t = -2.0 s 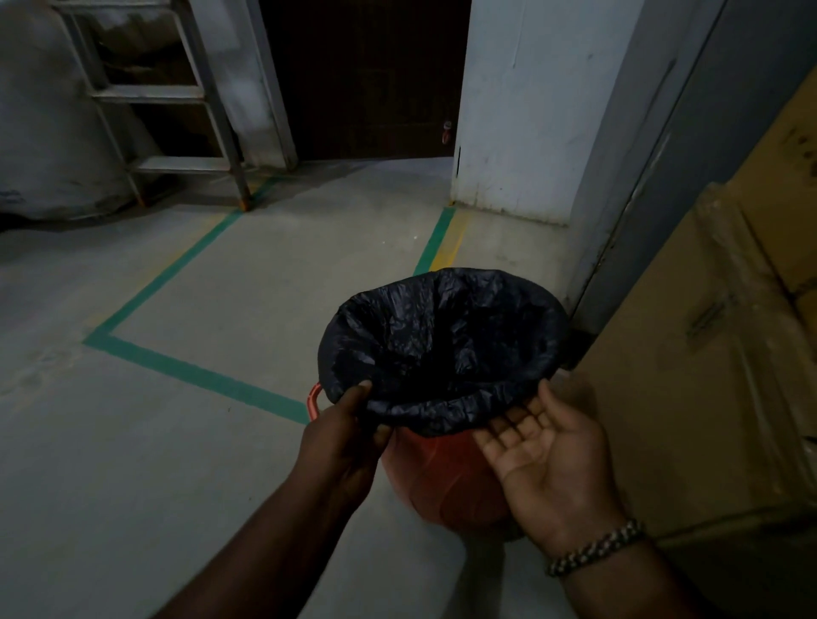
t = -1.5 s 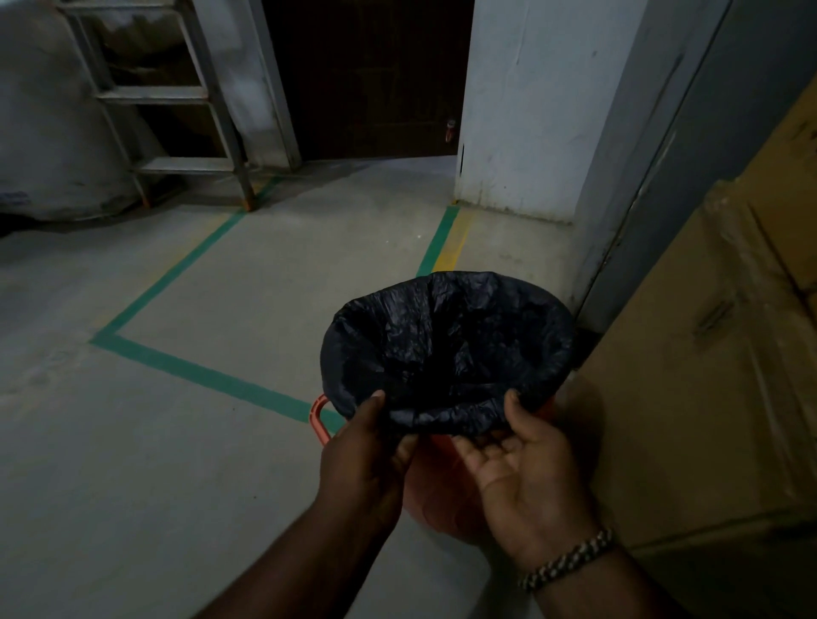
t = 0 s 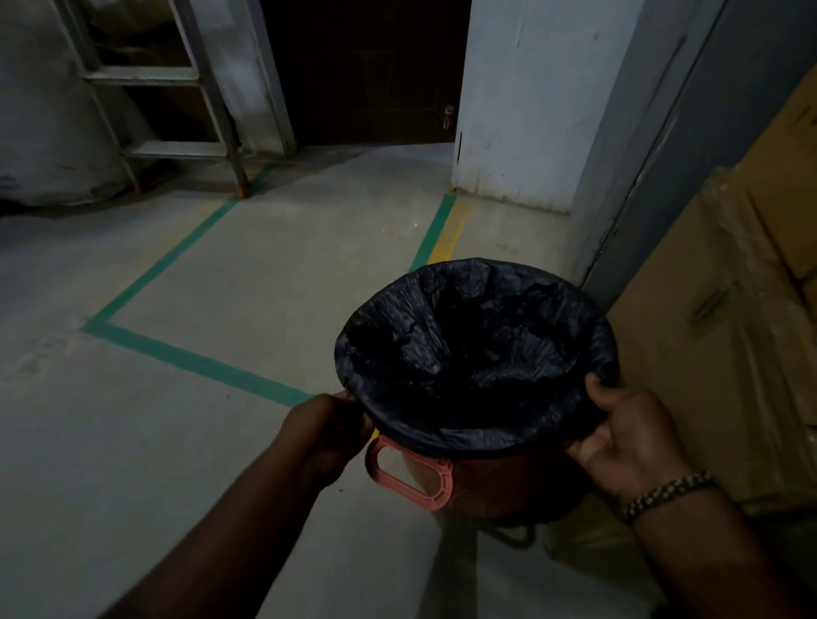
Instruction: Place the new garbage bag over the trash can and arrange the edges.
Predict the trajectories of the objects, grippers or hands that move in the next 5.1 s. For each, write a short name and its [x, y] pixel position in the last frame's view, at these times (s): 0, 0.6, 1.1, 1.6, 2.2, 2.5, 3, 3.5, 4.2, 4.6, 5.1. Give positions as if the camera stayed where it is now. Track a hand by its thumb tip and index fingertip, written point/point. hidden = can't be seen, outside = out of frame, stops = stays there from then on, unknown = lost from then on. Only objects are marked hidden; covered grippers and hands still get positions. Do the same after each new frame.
black garbage bag: [476, 355] [441, 372] [418, 333] [449, 347] [455, 368] [445, 360] [442, 333] [470, 339] [468, 349] [464, 372] [454, 359]
red plastic trash can: [483, 481] [456, 498] [445, 460] [447, 468] [454, 492] [451, 483] [464, 454] [469, 461] [474, 472] [468, 500] [466, 484]
left hand: [354, 409]/[363, 396] [311, 362]/[335, 364] [312, 365]/[336, 352] [350, 390]/[358, 384] [333, 359]/[351, 366] [335, 367]/[359, 371] [365, 369]/[380, 367] [376, 375]/[408, 378] [360, 413]/[357, 403] [358, 379]/[363, 378] [335, 399]/[341, 379]
right hand: [576, 377]/[560, 367] [558, 373]/[536, 365] [562, 363]/[545, 362] [540, 372]/[536, 365] [557, 401]/[539, 383] [563, 377]/[550, 363] [548, 371]/[546, 367] [547, 374]/[531, 366] [560, 379]/[558, 355] [590, 372]/[575, 350] [576, 383]/[567, 364]

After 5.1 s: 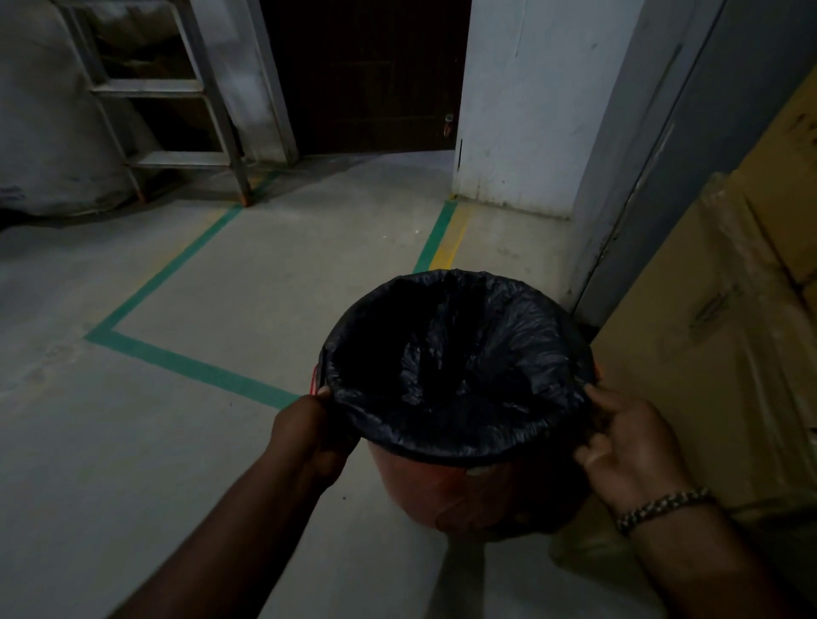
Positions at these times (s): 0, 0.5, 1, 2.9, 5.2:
black garbage bag: [457, 365] [467, 392] [457, 410] [437, 464] [440, 444]
red plastic trash can: [470, 490] [464, 522] [457, 472] [436, 507] [445, 520]
left hand: [339, 405]/[344, 385] [332, 397]/[338, 398] [349, 397]/[340, 382] [285, 384]/[292, 411] [426, 445]/[426, 434]
right hand: [579, 388]/[570, 369] [582, 412]/[570, 400] [585, 394]/[572, 392] [580, 403]/[574, 433] [443, 510]/[445, 492]

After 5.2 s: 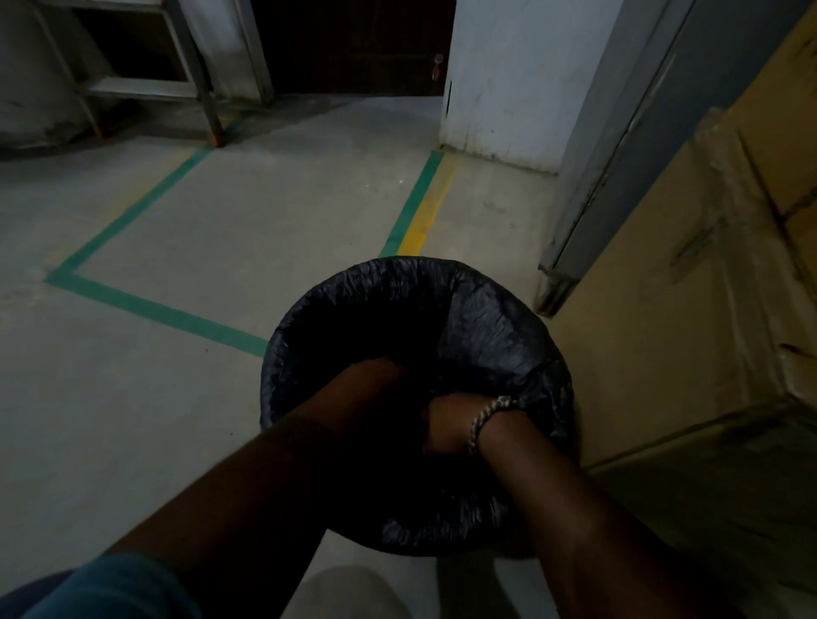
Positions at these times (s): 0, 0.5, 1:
left hand: [405, 384]/[405, 375] [377, 409]/[374, 397] [374, 406]/[369, 394]
right hand: [420, 443]/[423, 429] [439, 386]/[445, 337] [428, 469]/[435, 442]

